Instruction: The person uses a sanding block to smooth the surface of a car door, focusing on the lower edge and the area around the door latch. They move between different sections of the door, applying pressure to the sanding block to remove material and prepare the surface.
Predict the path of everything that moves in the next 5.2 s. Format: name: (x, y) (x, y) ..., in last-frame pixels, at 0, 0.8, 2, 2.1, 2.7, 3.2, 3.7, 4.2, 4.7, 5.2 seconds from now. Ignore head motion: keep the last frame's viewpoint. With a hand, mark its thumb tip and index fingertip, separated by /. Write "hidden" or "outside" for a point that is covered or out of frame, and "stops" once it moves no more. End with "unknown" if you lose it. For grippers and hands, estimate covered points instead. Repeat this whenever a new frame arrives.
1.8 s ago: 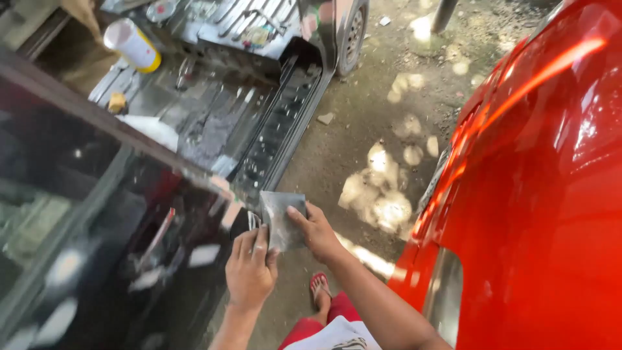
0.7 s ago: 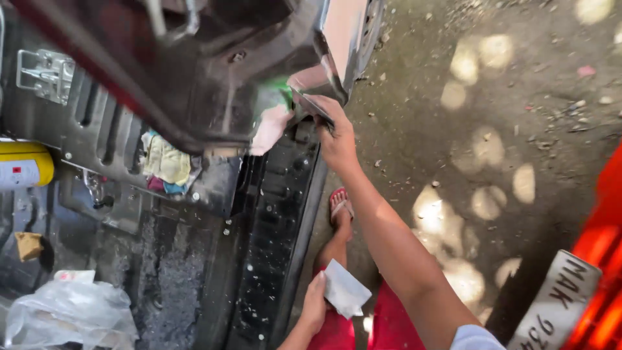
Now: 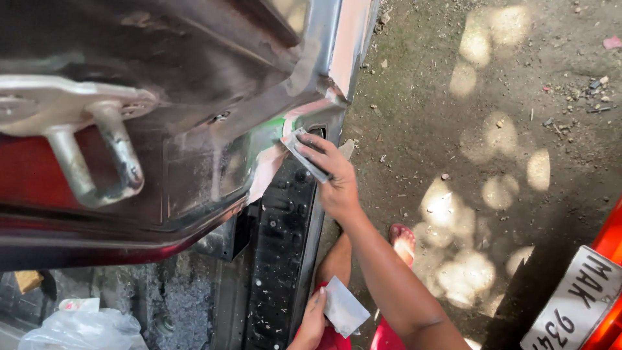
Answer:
metal putty spreader blade: (305, 156) (299, 166) (298, 153) (301, 162) (368, 222) (358, 205) (304, 143) (306, 141) (302, 145) (301, 167)
metal putty spreader blade: (344, 307) (337, 304) (335, 299) (332, 294) (342, 227) (329, 221) (342, 308) (337, 308) (336, 307) (329, 314)
left hand: (322, 289)/(334, 291) (318, 285)/(331, 287) (317, 280)/(327, 281) (315, 276)/(327, 278) (321, 216)/(323, 223) (330, 228)/(326, 223) (325, 282)/(333, 298) stops
right hand: (306, 164)/(300, 149) (299, 177)/(295, 159) (298, 165)/(294, 147) (307, 174)/(296, 158) (373, 231)/(362, 220) (351, 202)/(346, 208) (299, 149)/(305, 130) (304, 150)/(307, 130) (299, 155)/(298, 135) (297, 176)/(297, 159)

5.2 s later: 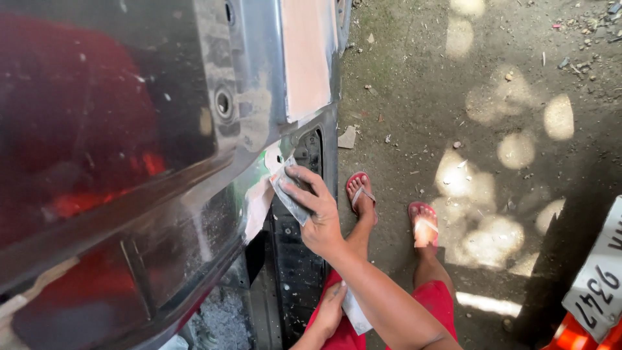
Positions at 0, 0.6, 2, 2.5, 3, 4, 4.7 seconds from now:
metal putty spreader blade: (291, 192) (375, 262) (320, 173) (422, 246) (367, 263) (329, 289) (330, 283)
metal putty spreader blade: (356, 311) (340, 260) (323, 276) (403, 317) (393, 332) outside (346, 345)
left hand: (345, 282)/(353, 293) (310, 239)/(326, 248) (293, 255)/(311, 255) (368, 238)/(389, 218) (373, 319)/(388, 312) (329, 316)/(338, 341) (329, 310)/(328, 339)
right hand: (289, 200)/(284, 186) (383, 266)/(365, 247) (313, 188)/(315, 167) (422, 276)/(405, 209) (391, 261)/(382, 239) (287, 213)/(272, 169) (298, 180)/(283, 143)

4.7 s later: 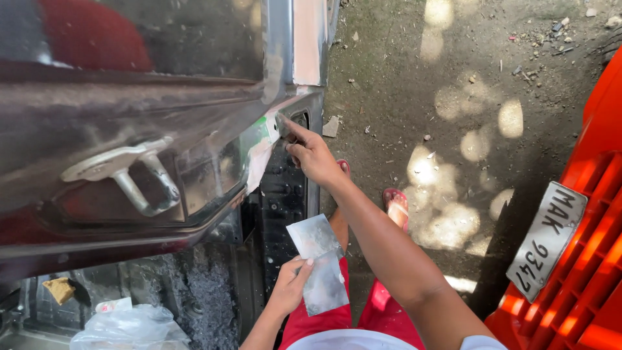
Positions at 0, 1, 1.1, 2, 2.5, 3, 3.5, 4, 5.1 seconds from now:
metal putty spreader blade: (313, 237) (329, 236) (332, 234) (407, 209) (400, 232) (407, 263) (323, 248) (298, 242) (338, 299)
metal putty spreader blade: (325, 286) (341, 281) (345, 280) (354, 241) (396, 279) (380, 309) (341, 301) (309, 286) (333, 329)
left hand: (312, 258)/(310, 283) (326, 252)/(336, 270) (329, 252)/(338, 271) (326, 251)/(348, 252) (373, 267)/(376, 267) (361, 297)/(370, 305) (322, 264)/(323, 266) (291, 257)/(293, 260) (325, 308)/(331, 314)
right hand: (291, 146)/(279, 116) (340, 179)/(335, 165) (342, 185)/(336, 172) (410, 193)/(406, 193) (402, 225)/(394, 218) (411, 253)/(389, 243) (368, 277)/(349, 265) (336, 277)/(321, 276) (272, 192)/(272, 162)

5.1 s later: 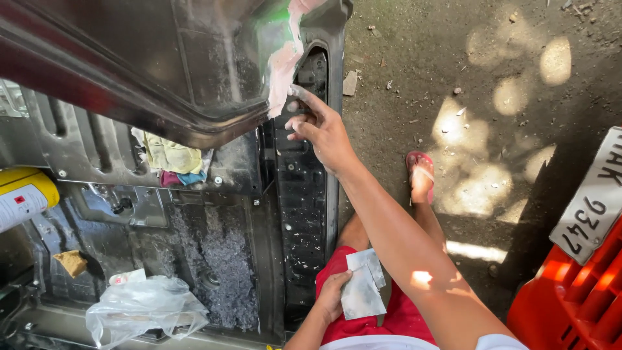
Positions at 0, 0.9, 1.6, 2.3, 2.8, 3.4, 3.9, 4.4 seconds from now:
right hand: (294, 123)/(292, 87) (267, 167)/(282, 111) (286, 130)/(286, 108) (291, 132)/(299, 81) (275, 168)/(280, 114) (301, 128)/(302, 78) (278, 167)/(286, 107) (293, 137)/(284, 112)

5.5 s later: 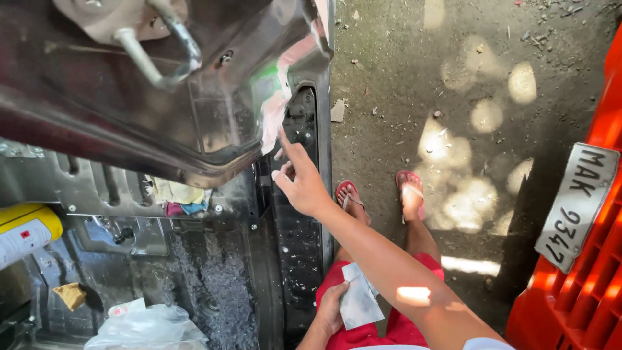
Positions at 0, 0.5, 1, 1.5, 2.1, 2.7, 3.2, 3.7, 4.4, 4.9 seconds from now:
metal putty spreader blade: (359, 274) (360, 270) (361, 267) (386, 272) outside outside outside (432, 240) (315, 56) (321, 65)
metal putty spreader blade: (359, 304) (361, 302) (367, 300) (413, 300) outside outside outside outside outside outside
left hand: (348, 282)/(355, 287) (349, 283)/(356, 286) (352, 281)/(362, 279) (386, 294)/(393, 281) outside outside outside outside outside outside
right hand: (275, 173)/(279, 129) (279, 161)/(288, 123) (286, 164)/(275, 128) (410, 249)/(375, 227) outside outside outside (443, 225)/(421, 215) (346, 68)/(338, 66) (346, 80)/(333, 71)

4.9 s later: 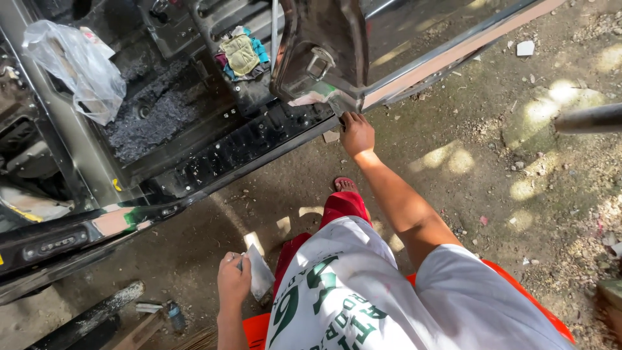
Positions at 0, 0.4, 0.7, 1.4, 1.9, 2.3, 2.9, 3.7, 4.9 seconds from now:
metal putty spreader blade: (342, 110) (339, 114) (341, 108) (341, 108) (340, 105) (341, 108) (337, 109) (342, 112) (312, 199)
metal putty spreader blade: (259, 273) (260, 277) (262, 275) (261, 275) (261, 274) (260, 274) (261, 273) (261, 272) (237, 297)
left hand: (244, 256)/(245, 278) (246, 260)/(248, 280) (247, 258)/(250, 277) (248, 260)/(249, 281) (248, 259)/(249, 278) (248, 258)/(251, 276) (249, 258)/(252, 276) (246, 257)/(250, 274) (217, 293)/(226, 295)
right hand: (341, 126)/(342, 117) (337, 120)/(340, 118) (344, 119)/(344, 107) (347, 118)/(347, 110) (339, 122)/(336, 113) (345, 118)/(342, 110) (342, 118)/(341, 106) (343, 131)/(341, 123) (306, 190)/(309, 185)

